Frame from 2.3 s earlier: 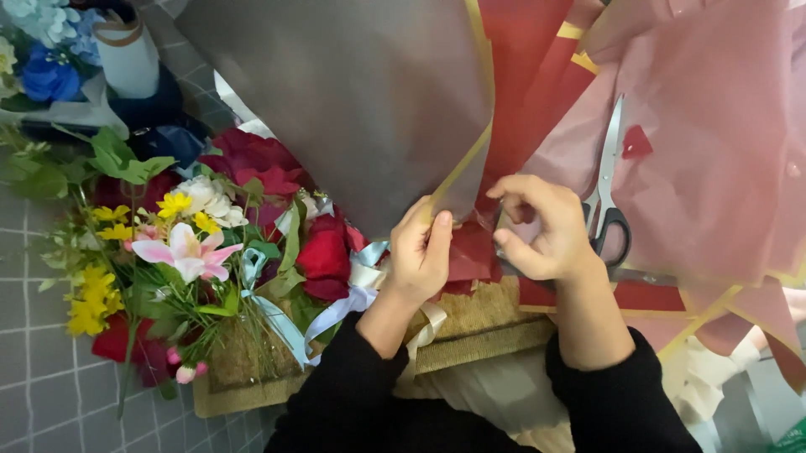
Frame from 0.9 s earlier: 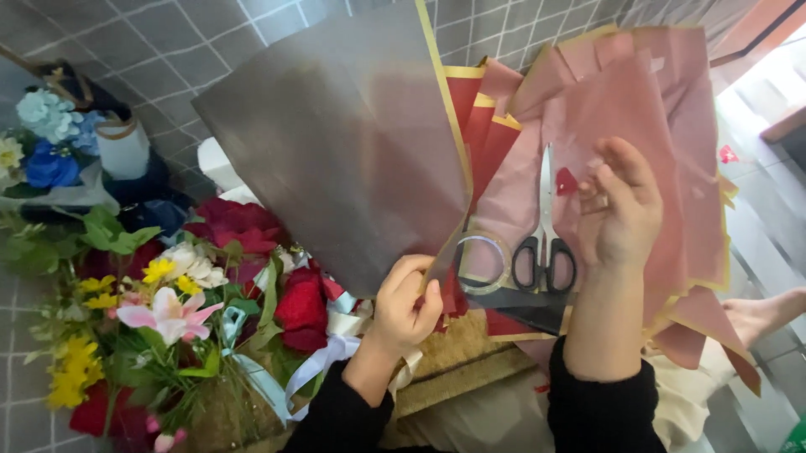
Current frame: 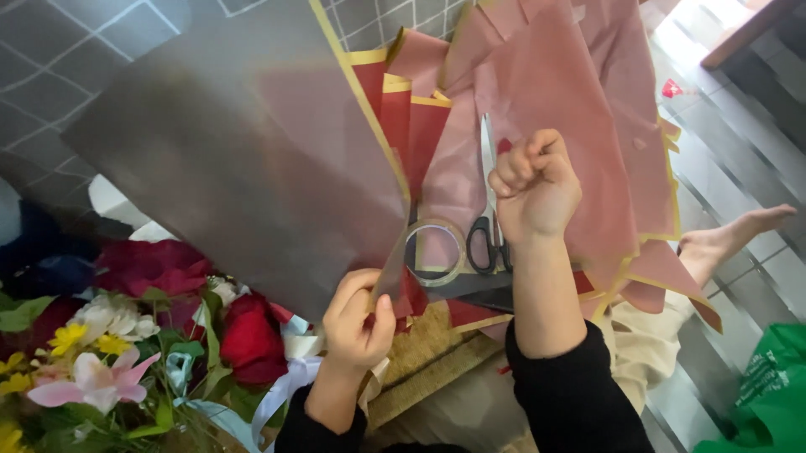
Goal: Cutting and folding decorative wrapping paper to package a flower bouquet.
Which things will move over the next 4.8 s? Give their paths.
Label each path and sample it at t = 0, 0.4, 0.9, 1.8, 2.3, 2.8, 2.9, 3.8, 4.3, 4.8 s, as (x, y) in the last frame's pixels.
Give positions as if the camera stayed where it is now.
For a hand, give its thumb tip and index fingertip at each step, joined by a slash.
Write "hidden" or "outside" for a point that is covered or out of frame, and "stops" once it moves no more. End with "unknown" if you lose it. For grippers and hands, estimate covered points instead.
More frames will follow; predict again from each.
grey translucent wrapping sheet with gold edge: (258, 157) (257, 160) (265, 161) (264, 156) (261, 161) (265, 160) (267, 160) (293, 173) (281, 205) (291, 189)
left hand: (383, 292)/(389, 309) (386, 292)/(391, 304) (386, 291)/(388, 306) (387, 291)/(392, 309) (391, 299)/(390, 301) (394, 295)/(386, 324) (396, 296)/(385, 326) (440, 327)/(410, 327) (439, 147)/(429, 136) (421, 114)/(402, 111)
right hand: (528, 160)/(535, 149) (550, 163)/(548, 149) (530, 132)/(517, 116) (504, 141)/(503, 127) (502, 155)/(494, 133) (482, 149)/(479, 129) (483, 159)/(473, 137) (439, 173)/(440, 164) (432, 187)/(431, 178) (439, 215)/(436, 212)

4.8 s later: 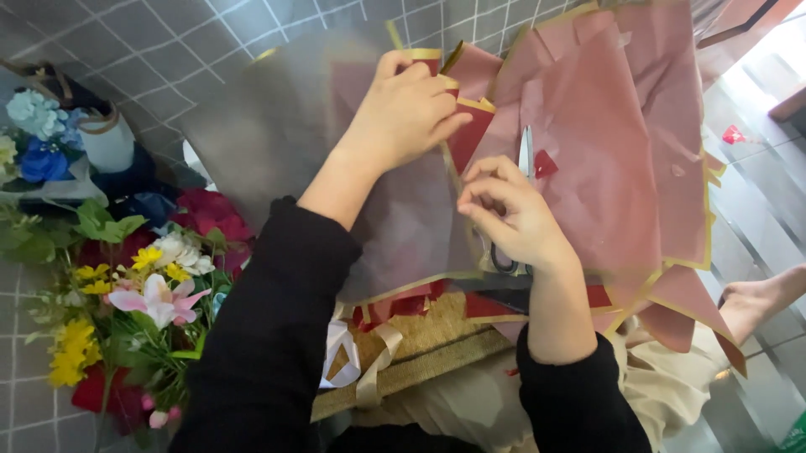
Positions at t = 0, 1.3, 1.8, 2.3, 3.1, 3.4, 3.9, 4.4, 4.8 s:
grey translucent wrapping sheet with gold edge: (346, 164) (358, 225) (414, 197) (405, 207) (362, 185) (391, 176) (382, 177) (370, 178) (375, 176)
left hand: (467, 115)/(451, 112) (506, 252)/(476, 251) (299, 223)/(257, 198) (308, 239)/(297, 221) (287, 228)/(298, 220) (338, 247)/(330, 227) (320, 243)/(323, 233) (336, 249)/(324, 235) (342, 250)/(325, 241)
right hand: (469, 207)/(467, 203) (487, 176)/(473, 193) (537, 153)/(534, 161) (533, 151)/(529, 142) (334, 296)/(324, 259) (336, 258)/(329, 236) (342, 255)/(341, 234) (341, 244)/(336, 239) (343, 241)/(342, 243)

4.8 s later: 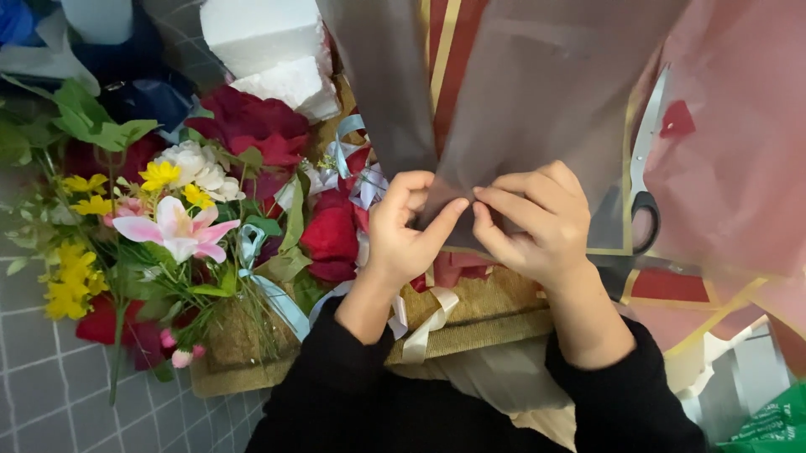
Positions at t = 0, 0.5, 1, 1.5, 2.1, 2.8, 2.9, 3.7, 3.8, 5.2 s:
grey translucent wrapping sheet with gold edge: (548, 113) (551, 110) (556, 100) (559, 118) (540, 122) (553, 114) (554, 113) (502, 51) (505, 53) (521, 90)
left hand: (464, 203)/(442, 188) (474, 206)/(453, 194) (471, 206)/(451, 189) (478, 215)/(461, 198) (465, 207)/(443, 186) (474, 212)/(452, 189) (476, 213)/(454, 191) (380, 170)/(353, 147) (382, 166)/(356, 144) (399, 216)/(366, 190)
right hand: (479, 195)/(478, 198) (494, 189)/(485, 200) (492, 200)/(492, 203) (491, 203)/(498, 216) (536, 191)/(540, 205) (499, 197)/(500, 205) (502, 196)/(506, 205) outside outside (709, 114)/(697, 109)

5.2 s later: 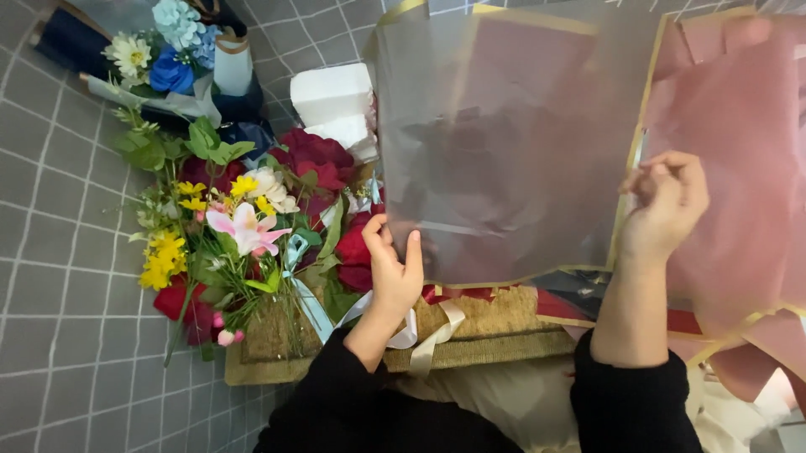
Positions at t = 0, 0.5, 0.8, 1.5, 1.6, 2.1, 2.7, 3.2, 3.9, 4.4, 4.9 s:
grey translucent wrapping sheet with gold edge: (510, 148) (508, 156) (500, 160) (513, 165) (512, 164) (493, 173) (483, 151) (491, 158) (505, 156) (508, 165) (495, 155)
left hand: (414, 239)/(390, 217) (421, 243)/(395, 227) (420, 243)/(397, 231) (424, 198)/(404, 164) (437, 168)/(403, 129) (439, 175)/(433, 172) (431, 171)/(429, 162) (439, 176)/(429, 165) stops
right hand: (666, 171)/(655, 167) (581, 181)/(567, 183) (557, 200)/(546, 208) (515, 191)/(490, 182) (511, 192)/(487, 186) (514, 217)/(513, 237) (472, 129)/(467, 135) (433, 165)/(439, 160) (443, 161)/(441, 166) (446, 160)/(445, 168) (438, 169)/(441, 172)

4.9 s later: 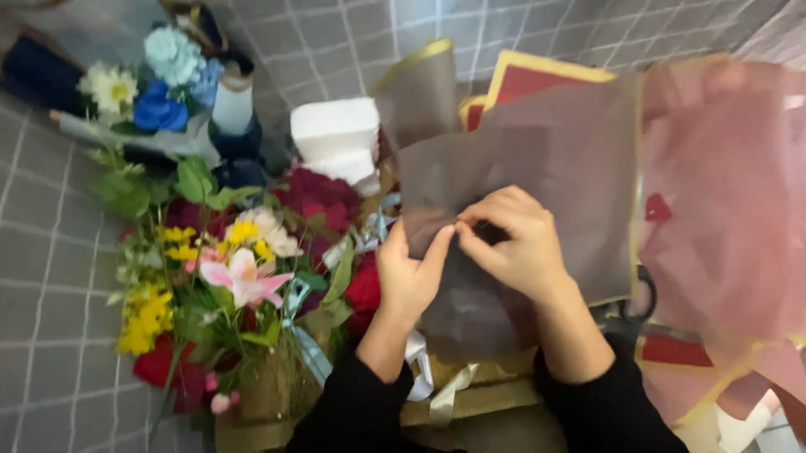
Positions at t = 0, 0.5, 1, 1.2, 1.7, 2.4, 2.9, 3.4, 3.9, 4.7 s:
grey translucent wrapping sheet with gold edge: (523, 208) (523, 201) (507, 205) (506, 206) (512, 214) (515, 221) (510, 220) (516, 210) (510, 213) (523, 203)
left hand: (456, 227)/(443, 216) (460, 231)/(449, 225) (452, 232)/(444, 221) (447, 230)/(439, 220) (458, 239)/(450, 227) (464, 245)/(459, 235) (456, 242)/(451, 234) (457, 242)/(452, 233) (457, 247)/(451, 234) (461, 248)/(451, 236)
right hand: (461, 222)/(466, 227) (467, 219)/(468, 228) (472, 222)/(470, 224) (471, 221)/(473, 223) (469, 228)/(469, 235) (476, 233)/(474, 240) (478, 237)/(476, 238) (467, 234)/(472, 238) (476, 238)/(474, 243) (478, 227)/(480, 234)

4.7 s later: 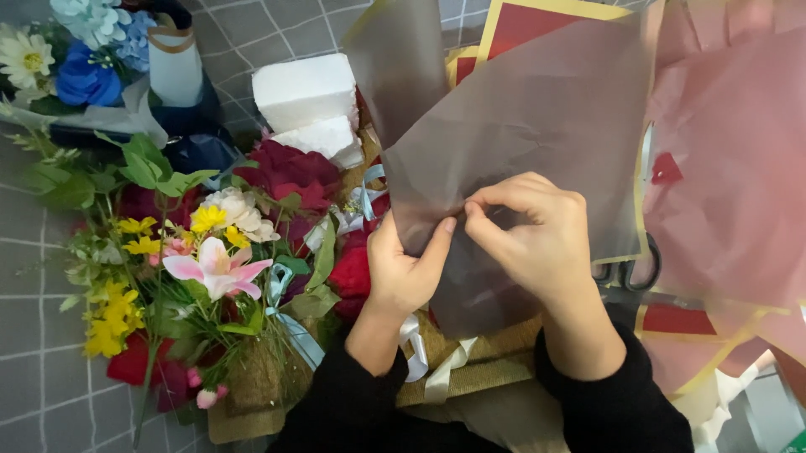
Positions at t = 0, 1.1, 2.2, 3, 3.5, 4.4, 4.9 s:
grey translucent wrapping sheet with gold edge: (523, 170) (515, 172) (516, 170) (502, 165) (499, 166) (513, 170) (503, 173)
left hand: (452, 223)/(441, 209) (451, 221)/(439, 202) (442, 223)/(430, 203) (437, 223)/(422, 202) (438, 228)/(423, 213) (435, 234)/(422, 209) (433, 229)/(418, 202)
right hand: (472, 200)/(474, 209) (462, 205)/(465, 210) (467, 215)/(465, 213) (460, 207)/(458, 215) (457, 210)/(457, 217) (465, 229)/(465, 217) (465, 228)/(464, 214)

